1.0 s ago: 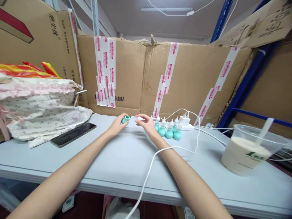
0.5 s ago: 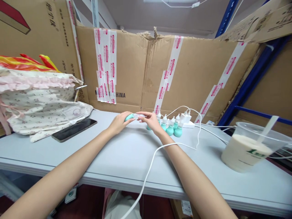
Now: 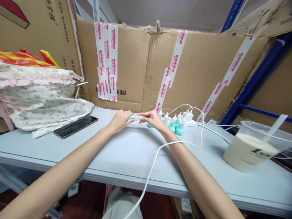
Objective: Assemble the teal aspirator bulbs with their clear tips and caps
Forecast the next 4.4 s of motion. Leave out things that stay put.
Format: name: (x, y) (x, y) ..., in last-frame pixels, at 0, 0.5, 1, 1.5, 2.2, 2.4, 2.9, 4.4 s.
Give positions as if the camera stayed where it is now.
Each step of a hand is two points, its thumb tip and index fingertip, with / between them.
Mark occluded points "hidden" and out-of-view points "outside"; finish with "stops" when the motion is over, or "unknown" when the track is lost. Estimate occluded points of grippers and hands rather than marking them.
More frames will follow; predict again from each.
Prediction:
teal aspirator bulb: (131, 118) (132, 116) (132, 116) (132, 116) (143, 114) (146, 112) (138, 116) (153, 123)
clear aspirator tip: (137, 117) (139, 115) (138, 116) (139, 115) (145, 105) (149, 102) (142, 107) (154, 115)
left hand: (137, 120)/(133, 118) (137, 118)/(135, 116) (137, 119)/(135, 116) (138, 117)/(138, 113) (127, 106)/(131, 107) (130, 108)/(134, 111) (139, 120)/(140, 117) (128, 112)/(129, 114)
right hand: (138, 118)/(136, 116) (138, 116)/(137, 106) (140, 115)/(139, 114) (137, 115)/(137, 107) (140, 112)/(140, 110) (143, 109)/(144, 109) (143, 108)/(140, 107) (160, 103)/(157, 102)

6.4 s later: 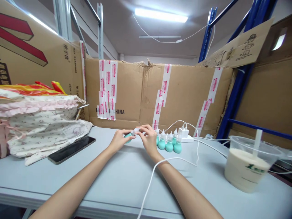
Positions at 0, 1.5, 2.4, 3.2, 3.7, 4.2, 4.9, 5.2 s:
teal aspirator bulb: (128, 136) (125, 138) (127, 142) (128, 142) (127, 142) (117, 134) (108, 130) (111, 131)
clear aspirator tip: (134, 132) (129, 137) hidden hidden (133, 140) (124, 132) (113, 127) (116, 129)
small clear cap: (137, 130) hidden hidden hidden hidden (134, 143) stops
left hand: (135, 137)/(136, 132) (130, 140)/(130, 137) (133, 143)/(133, 142) (133, 144)/(134, 142) (133, 143)/(135, 139) (125, 134)/(125, 130) (115, 130)/(113, 128) (118, 131)/(117, 129)
right hand: (137, 131)/(136, 129) (133, 138)/(132, 134) (134, 139)/(134, 140) (134, 141)/(134, 140) (134, 139)/(134, 139) (139, 124)/(138, 126) (116, 140)/(117, 140) (119, 125)/(120, 124)

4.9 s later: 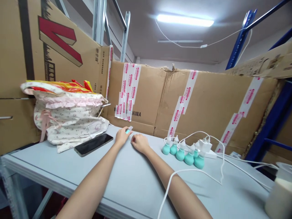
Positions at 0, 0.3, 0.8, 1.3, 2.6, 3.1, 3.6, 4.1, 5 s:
clear aspirator tip: (130, 128) (134, 132) (132, 129) (134, 133) (132, 134) (132, 139) (132, 139) (132, 139) hidden
left hand: (132, 131)/(130, 129) (135, 134)/(134, 131) (133, 132)/(131, 130) (135, 136)/(134, 134) (130, 133)/(128, 130) (130, 133)/(129, 131) (129, 130)/(128, 131) (135, 135)/(133, 134) (134, 135)/(133, 134)
right hand: (132, 142)/(133, 142) (138, 128)/(138, 126) (136, 133)/(137, 132) (135, 133)/(133, 131) (133, 139)/(132, 132) (138, 139)/(137, 131) (139, 147)/(140, 145) (137, 141)/(137, 142) (150, 150)/(149, 147)

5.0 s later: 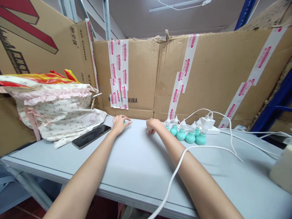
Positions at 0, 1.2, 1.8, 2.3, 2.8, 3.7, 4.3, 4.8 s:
teal aspirator bulb: (167, 129) (167, 129) (167, 129) (167, 129) (167, 129) (142, 127) (139, 125) (137, 123)
clear aspirator tip: (168, 123) (168, 123) (168, 123) (168, 123) (160, 123) (145, 122) (142, 120) (140, 119)
left hand: (132, 122)/(131, 121) (131, 123)/(131, 122) (131, 123)/(131, 121) (130, 122)/(131, 121) (131, 123)/(131, 120) (150, 130)/(149, 118) (146, 122)/(143, 129) (147, 124)/(145, 122)
right hand: (149, 134)/(149, 132) (132, 128)/(135, 128) (133, 126)/(133, 127) (133, 126)/(135, 123) (151, 110)/(151, 109) (148, 124)/(142, 119) (149, 118)/(147, 115) (147, 120)/(145, 120)

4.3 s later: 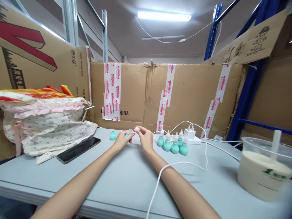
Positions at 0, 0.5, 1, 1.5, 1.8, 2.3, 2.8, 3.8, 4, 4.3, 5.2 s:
teal aspirator bulb: (127, 136) (125, 135) (124, 134) (124, 134) (123, 133) (125, 136) (119, 129) (121, 130) (123, 133) (124, 136) (122, 130)
clear aspirator tip: (130, 132) (129, 131) (128, 131) (127, 130) (127, 129) (128, 134) (120, 123) (126, 126) (129, 132) (129, 131) (129, 128)
left hand: (134, 133)/(131, 141) (135, 135)/(133, 133) (133, 133)/(133, 133) (134, 133)/(134, 133) (134, 133)/(133, 133) (133, 137)/(130, 139) (122, 127)/(123, 124) (126, 130)/(126, 127) (129, 135)/(130, 132) (130, 139)/(131, 138) (127, 131)/(127, 128)
right hand: (136, 129)/(135, 127) (135, 132)/(134, 131) (136, 132)/(135, 131) (135, 131)/(134, 132) (134, 132)/(134, 132) (133, 137)/(133, 136) (136, 138)/(136, 136) (132, 133)/(131, 130) (131, 133)/(131, 132) (133, 135)/(132, 137) (136, 126)/(133, 126)

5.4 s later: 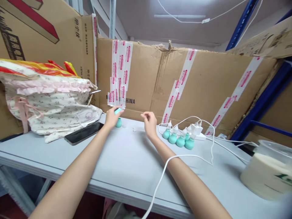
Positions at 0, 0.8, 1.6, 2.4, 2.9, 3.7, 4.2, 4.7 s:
teal aspirator bulb: (118, 111) (120, 113) (125, 117) (120, 124) (117, 128) stops
teal aspirator bulb with tip: (166, 134) (166, 134) (166, 134) (166, 134) (166, 134) (166, 134) (166, 133) (162, 128)
left hand: (124, 111)/(123, 108) (124, 113)/(123, 109) (130, 119)/(131, 115) unknown
right hand: (143, 116)/(141, 117) (128, 127)/(128, 129) (130, 114)/(131, 114) (129, 121)/(129, 119) (123, 128)/(124, 122) (165, 117)/(165, 115) (170, 125)/(173, 124) (163, 120)/(165, 120)

